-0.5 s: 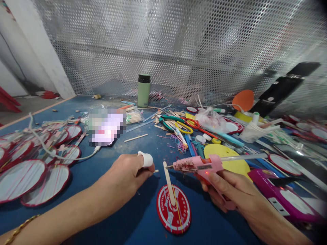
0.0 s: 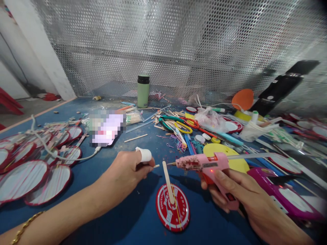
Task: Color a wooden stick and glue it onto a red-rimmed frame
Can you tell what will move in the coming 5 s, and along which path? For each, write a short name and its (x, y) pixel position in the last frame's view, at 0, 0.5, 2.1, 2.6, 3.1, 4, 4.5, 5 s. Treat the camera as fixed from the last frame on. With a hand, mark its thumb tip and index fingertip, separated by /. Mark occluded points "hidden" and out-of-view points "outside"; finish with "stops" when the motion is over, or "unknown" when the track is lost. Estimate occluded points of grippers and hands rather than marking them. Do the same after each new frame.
pink hot glue gun: (218, 167) (231, 167) (231, 170) (232, 171) (230, 171) (232, 171) (232, 171) (239, 169)
short thin wooden stick: (156, 166) (162, 163) (166, 165) (166, 165) (166, 164) (165, 165) stops
left hand: (150, 166)/(151, 171) (156, 164)/(158, 167) (161, 163)/(164, 168) (160, 164)/(163, 167) (161, 165)/(163, 168) (158, 164)/(160, 167) stops

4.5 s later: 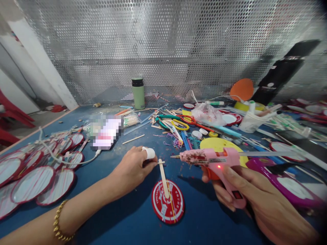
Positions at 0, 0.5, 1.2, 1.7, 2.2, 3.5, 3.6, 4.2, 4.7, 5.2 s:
pink hot glue gun: (221, 162) (227, 159) (238, 155) (246, 169) (223, 159) (227, 161) stops
left hand: (154, 161)/(156, 165) (153, 159)/(155, 164) (149, 154)/(152, 155) (151, 164)/(152, 162) (148, 171)/(150, 169) (146, 167)/(159, 164) (145, 167)/(159, 165) (144, 167)/(158, 166) (145, 167)/(157, 166) (145, 167)/(159, 162)

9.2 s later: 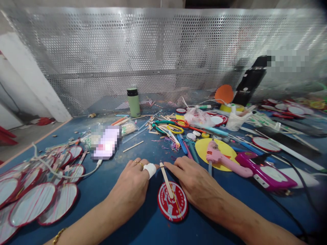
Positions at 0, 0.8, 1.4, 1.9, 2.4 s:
left hand: (146, 171)/(157, 171) (147, 172)/(158, 170) (156, 194)/(159, 178) (166, 223)/(164, 176) (148, 167)/(150, 172)
right hand: (175, 175)/(163, 166) (175, 175)/(163, 167) (185, 184)/(174, 174) (175, 224)/(172, 194) (181, 174)/(172, 166)

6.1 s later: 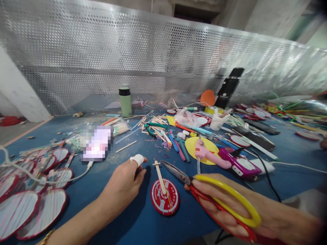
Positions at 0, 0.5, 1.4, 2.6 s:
scissors with yellow and red handles: (205, 191) (198, 133) (171, 125) (177, 125)
left hand: (142, 169)/(146, 163) (142, 170)/(147, 164) (143, 171)/(148, 162) (168, 210)/(160, 169)
right hand: (199, 179)/(200, 197) (188, 126)/(187, 129) (158, 115)/(159, 113) (191, 188)/(186, 185)

